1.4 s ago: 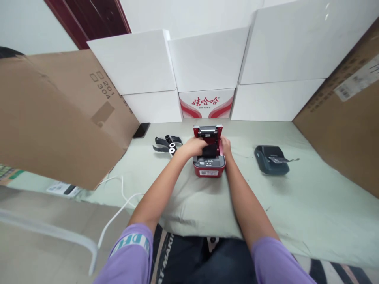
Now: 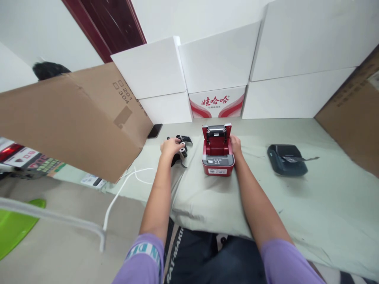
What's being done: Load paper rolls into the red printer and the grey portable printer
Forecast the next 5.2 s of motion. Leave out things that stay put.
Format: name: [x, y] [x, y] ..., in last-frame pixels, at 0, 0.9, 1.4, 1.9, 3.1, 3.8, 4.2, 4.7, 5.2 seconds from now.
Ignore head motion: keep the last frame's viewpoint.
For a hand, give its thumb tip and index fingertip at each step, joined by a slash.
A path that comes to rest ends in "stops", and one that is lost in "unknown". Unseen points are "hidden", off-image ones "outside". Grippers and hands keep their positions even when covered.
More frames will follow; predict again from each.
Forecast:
black paper roll with white end: [178, 143] [198, 126] [199, 135] [206, 140] [217, 152] hidden hidden hidden hidden
left hand: [183, 146]/[181, 143] [189, 125]/[190, 130] [193, 136]/[194, 140] [207, 145]/[208, 140] [215, 153]/[215, 151] [199, 139]/[202, 133] [206, 148]/[204, 135] [207, 149]/[204, 135] [214, 172]/[202, 143]

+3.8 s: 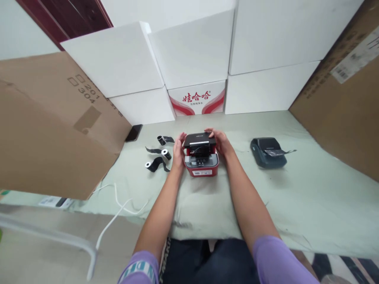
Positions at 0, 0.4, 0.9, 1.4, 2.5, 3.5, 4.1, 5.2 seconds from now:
red printer with grey lid: [201, 155] [202, 153] [203, 153] [201, 152] [259, 118] [255, 120] stops
grey portable printer: [268, 153] [268, 153] [268, 153] [268, 153] [268, 153] [211, 153] stops
left hand: [181, 138]/[185, 131] [190, 147]/[188, 133] [191, 148]/[188, 133] [200, 172]/[186, 142] unknown
right hand: [213, 130]/[211, 135] [208, 138]/[203, 132] [209, 140]/[204, 133] [207, 162]/[209, 142] [273, 126]/[269, 121] [220, 142]/[217, 137] [219, 142]/[220, 136] [211, 145]/[211, 144]

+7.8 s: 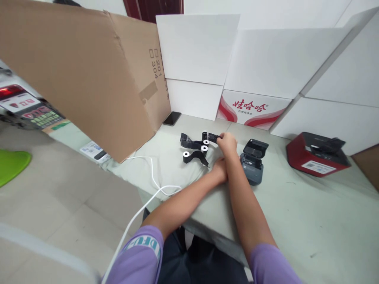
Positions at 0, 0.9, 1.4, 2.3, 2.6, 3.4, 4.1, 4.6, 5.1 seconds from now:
grey portable printer: hidden [252, 165] [251, 166] [251, 167] [252, 169] [251, 169] [253, 169] [294, 184] [344, 201]
thin black paper roll: hidden [213, 138] [255, 153] [251, 161] hidden hidden hidden hidden hidden
right hand: [219, 140]/[217, 139] [212, 135]/[210, 133] [261, 147]/[259, 149] [266, 151]/[265, 146] [262, 156]/[257, 151] [252, 161]/[252, 151] [241, 173]/[271, 160] unknown

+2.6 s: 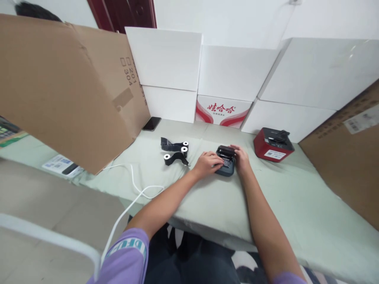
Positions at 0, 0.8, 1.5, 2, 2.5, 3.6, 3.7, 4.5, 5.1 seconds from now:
red printer with grey lid: [273, 146] [273, 146] [273, 146] [273, 146] [273, 145] [227, 168] [227, 168] [225, 167] [223, 167]
grey portable printer: [225, 162] [224, 162] [225, 162] [256, 169] [289, 177] stops
left hand: [223, 165]/[224, 164] [216, 158]/[220, 150] [208, 158]/[212, 147] [209, 158]/[213, 149] [250, 147]/[248, 141] [215, 166]/[214, 156] [215, 166]/[214, 154] [214, 161]/[215, 153] [228, 162]/[231, 160]
right hand: [233, 150]/[230, 146] [225, 155]/[226, 147] [218, 167]/[240, 153] unknown

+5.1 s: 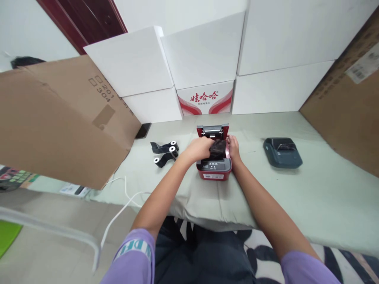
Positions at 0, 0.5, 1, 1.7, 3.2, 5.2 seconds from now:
red printer with grey lid: [214, 157] [214, 157] [214, 157] [214, 157] [214, 157] [265, 110]
black paper roll with white end: [216, 147] [158, 132] [163, 136] hidden [169, 139] [169, 139]
black paper roll with white end: [173, 144] [173, 144] [173, 144] [173, 133] [212, 155] hidden
left hand: [214, 152]/[216, 149] [162, 132]/[158, 126] [168, 136]/[165, 135] [168, 125]/[168, 129] [216, 151]/[216, 154] unknown
right hand: [230, 134]/[225, 136] [229, 133]/[225, 138] [229, 133]/[225, 138] [229, 133]/[225, 138] [229, 133]/[222, 132] [268, 125]/[272, 102]

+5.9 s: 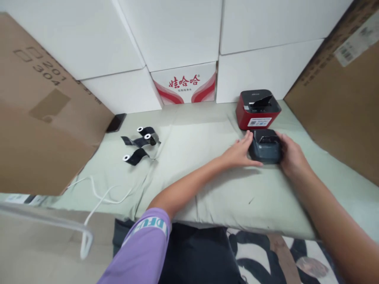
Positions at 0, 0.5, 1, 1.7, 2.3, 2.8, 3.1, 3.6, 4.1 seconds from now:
grey portable printer: [265, 147] [193, 151] [192, 154] [192, 154] [191, 150] [191, 151] [191, 155] [193, 149] [192, 150]
thin black paper roll: hidden hidden hidden hidden [192, 146] [193, 142] [160, 131] [107, 171] [124, 173]
left hand: [265, 166]/[251, 131] [193, 168]/[185, 136] [190, 172]/[186, 149] [190, 170]/[185, 147] [190, 170]/[185, 145] [190, 170]/[185, 144] [191, 170]/[187, 150] [191, 169]/[186, 144] [191, 169]/[186, 144]
right hand: [279, 132]/[271, 133] [203, 138]/[199, 135] [202, 147]/[203, 142] [205, 145]/[206, 139] [199, 140]/[196, 136] [191, 145]/[195, 141] [162, 136]/[163, 128] [114, 174]/[94, 172] [128, 175]/[118, 175]

